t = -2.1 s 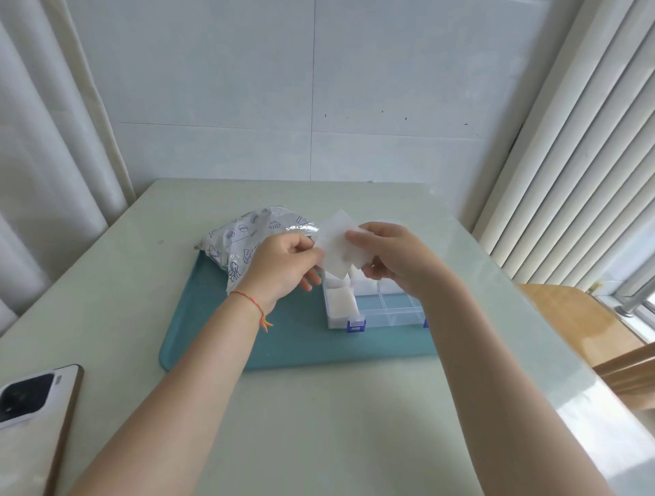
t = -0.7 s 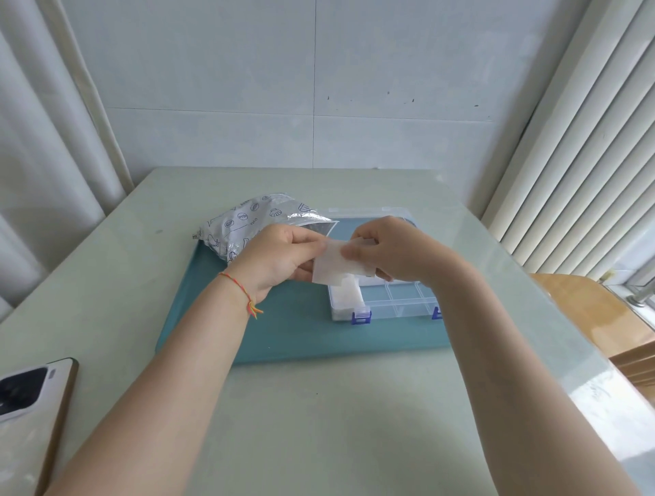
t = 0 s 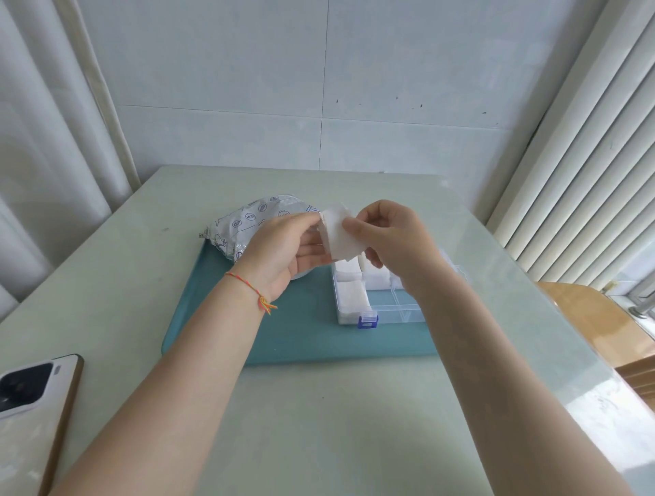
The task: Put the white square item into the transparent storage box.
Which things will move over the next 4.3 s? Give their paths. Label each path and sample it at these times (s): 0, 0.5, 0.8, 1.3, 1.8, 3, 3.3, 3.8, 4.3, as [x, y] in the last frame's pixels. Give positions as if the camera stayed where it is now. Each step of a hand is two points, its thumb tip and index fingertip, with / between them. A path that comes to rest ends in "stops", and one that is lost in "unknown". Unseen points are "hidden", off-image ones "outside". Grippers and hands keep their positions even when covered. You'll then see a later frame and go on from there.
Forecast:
stack of white square pads: [341, 235] [322, 245] [325, 258] [324, 262] [326, 265] [314, 268] [337, 248] [382, 279] [384, 301]
left hand: [321, 218]/[336, 221] [323, 232]/[317, 231] [339, 238]/[348, 238] [350, 242]/[351, 234] [356, 246]/[359, 238] [342, 241]/[352, 238] [345, 214]/[363, 202] [358, 256]/[362, 260] [350, 271]/[363, 275]
right hand: [346, 222]/[357, 229] [325, 246]/[345, 248] [315, 290]/[320, 229] [315, 282]/[316, 233] [316, 279]/[316, 222] [321, 275]/[316, 214] [361, 229]/[348, 236] [393, 270]/[390, 266] [398, 293]/[385, 291]

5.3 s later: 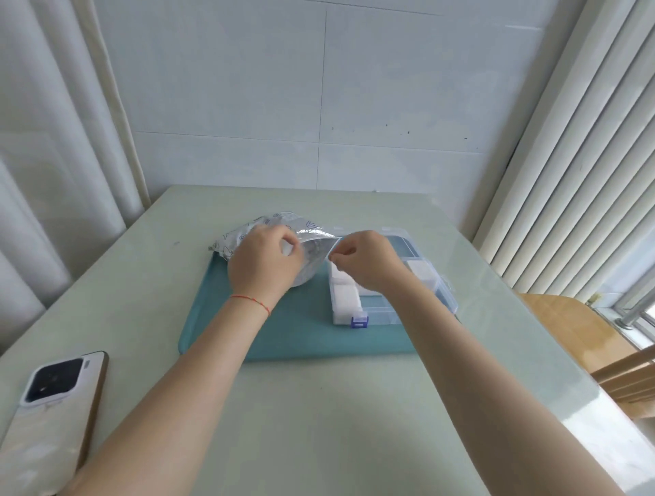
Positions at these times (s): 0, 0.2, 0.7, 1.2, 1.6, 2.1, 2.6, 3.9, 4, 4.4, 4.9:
stack of white square pads: hidden hidden hidden [283, 260] [321, 265] [333, 249] [330, 256] [320, 274] [319, 264] [343, 259] [347, 297]
left hand: [297, 248]/[300, 247] [263, 259]/[264, 252] [258, 250]/[259, 254] [259, 252]/[259, 253] [299, 232]/[300, 255] [310, 241]/[317, 247] [321, 241]/[333, 250] [332, 262]/[343, 251] [326, 269]/[340, 256] [330, 271]/[344, 262] [328, 284]/[335, 283]
right hand: [344, 259]/[339, 266] [309, 263]/[302, 260] [277, 264]/[280, 264] [290, 266]/[295, 259] [332, 261]/[328, 262] [355, 251]/[354, 249] [347, 252]/[348, 255] [310, 292]/[309, 250] [311, 282]/[313, 246] [349, 259]/[352, 262] [357, 289]/[362, 286]

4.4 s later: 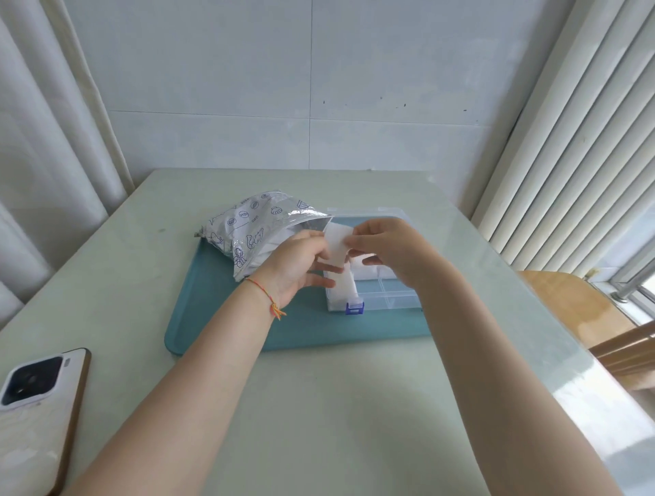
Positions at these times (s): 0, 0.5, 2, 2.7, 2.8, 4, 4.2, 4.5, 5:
stack of white square pads: [337, 243] [342, 282] hidden hidden hidden hidden hidden hidden hidden
stack of white square pads: hidden hidden hidden [322, 250] [325, 248] [331, 241] [330, 242] stops
left hand: [323, 256]/[338, 246] [322, 270]/[330, 268] [255, 231]/[252, 233] [282, 215]/[288, 228] [311, 209]/[322, 230] [325, 222]/[351, 243] [323, 218]/[352, 239] [320, 223]/[346, 238] [327, 228]/[350, 237]
right hand: [343, 243]/[346, 246] [352, 274]/[357, 270] [272, 233]/[277, 237] [330, 242]/[329, 241] [335, 238]/[335, 237] [369, 205]/[367, 201] [376, 204]/[374, 199] [348, 225]/[349, 220] [338, 229]/[346, 221]

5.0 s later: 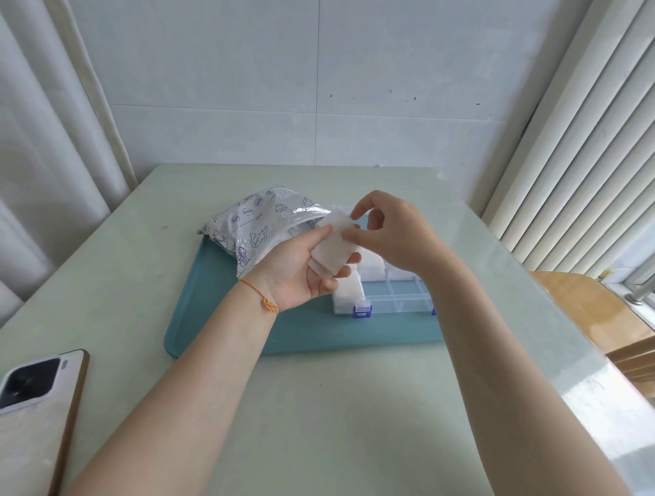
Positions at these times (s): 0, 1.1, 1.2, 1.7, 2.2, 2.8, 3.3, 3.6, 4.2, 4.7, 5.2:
stack of white square pads: [334, 245] [327, 243] [327, 244] [318, 254] [314, 258] [372, 227] [380, 289] [375, 293] hidden hidden hidden
left hand: [334, 227]/[357, 237] [332, 222]/[350, 222] [330, 220]/[349, 224] [314, 208]/[346, 229] [305, 204]/[337, 229] [333, 198]/[353, 225] [355, 262]/[363, 267] [353, 262]/[363, 267] [279, 246]/[268, 230] [247, 231]/[247, 235] [251, 230]/[251, 235]
right hand: [345, 229]/[353, 221] [341, 229]/[352, 233] [341, 227]/[353, 224] [307, 280]/[309, 211] [307, 278]/[295, 203] [374, 224]/[374, 223] [383, 283]/[390, 283] [371, 287]/[382, 277] [332, 244]/[331, 244] [275, 238]/[276, 238] [283, 236]/[289, 240]

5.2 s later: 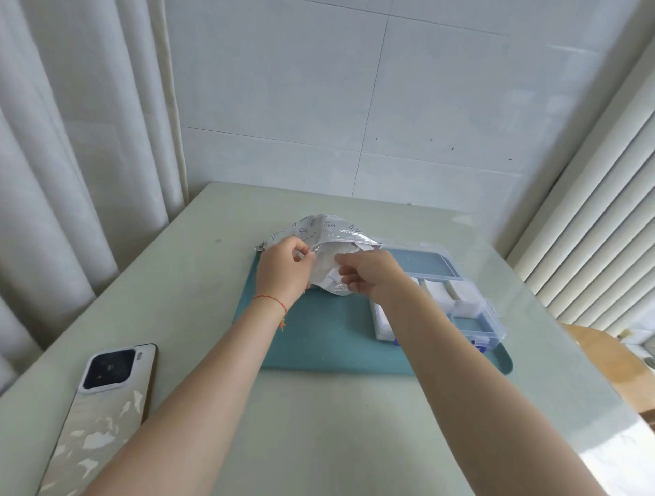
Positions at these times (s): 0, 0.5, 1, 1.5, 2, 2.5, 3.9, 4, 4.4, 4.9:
silver patterned foil bag: [318, 243] [326, 244] [338, 249] [338, 249] [338, 249] [339, 245] [320, 247] [319, 248] [323, 251] [323, 251]
stack of white square pads: [327, 266] [348, 272] [386, 295] [383, 285] [373, 267] [371, 280] [352, 280] [361, 282] [381, 274] [391, 282]
left hand: [309, 253]/[309, 258] [334, 264]/[336, 270] [375, 296]/[366, 300] [372, 294]/[360, 268] [364, 272]/[370, 263] [329, 254]/[333, 257] [325, 268]/[338, 261] [329, 270]/[341, 265] [373, 254]/[371, 272] [370, 276]/[364, 272]
right hand: [335, 262]/[340, 266] [359, 275]/[359, 269] [407, 286]/[406, 286] [391, 283]/[400, 268] [382, 267]/[376, 262] [382, 283]/[381, 282] [366, 285]/[368, 287] [373, 287]/[374, 291] [388, 284]/[395, 289] [402, 279]/[400, 279]

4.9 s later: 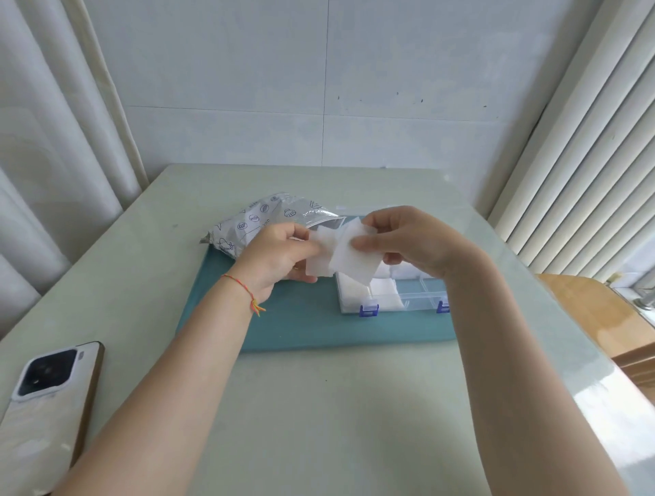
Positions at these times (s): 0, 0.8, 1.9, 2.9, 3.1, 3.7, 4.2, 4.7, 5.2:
stack of white square pads: [345, 251] [335, 238] [334, 250] [319, 256] [314, 259] [315, 251] [315, 259] stops
left hand: [323, 246]/[318, 243] [317, 222]/[325, 225] [318, 232]/[325, 237] [332, 216]/[345, 232] [327, 207]/[345, 228] [320, 205]/[344, 224] [338, 235]/[347, 229] [340, 244]/[352, 229] [341, 240]/[350, 229]
right hand: [354, 246]/[353, 246] [339, 230]/[354, 230] [339, 239]/[348, 241] [316, 251]/[335, 225] [309, 296]/[305, 226] [305, 278]/[309, 234] [304, 287]/[307, 232] [309, 284]/[307, 224] [302, 281]/[303, 229]

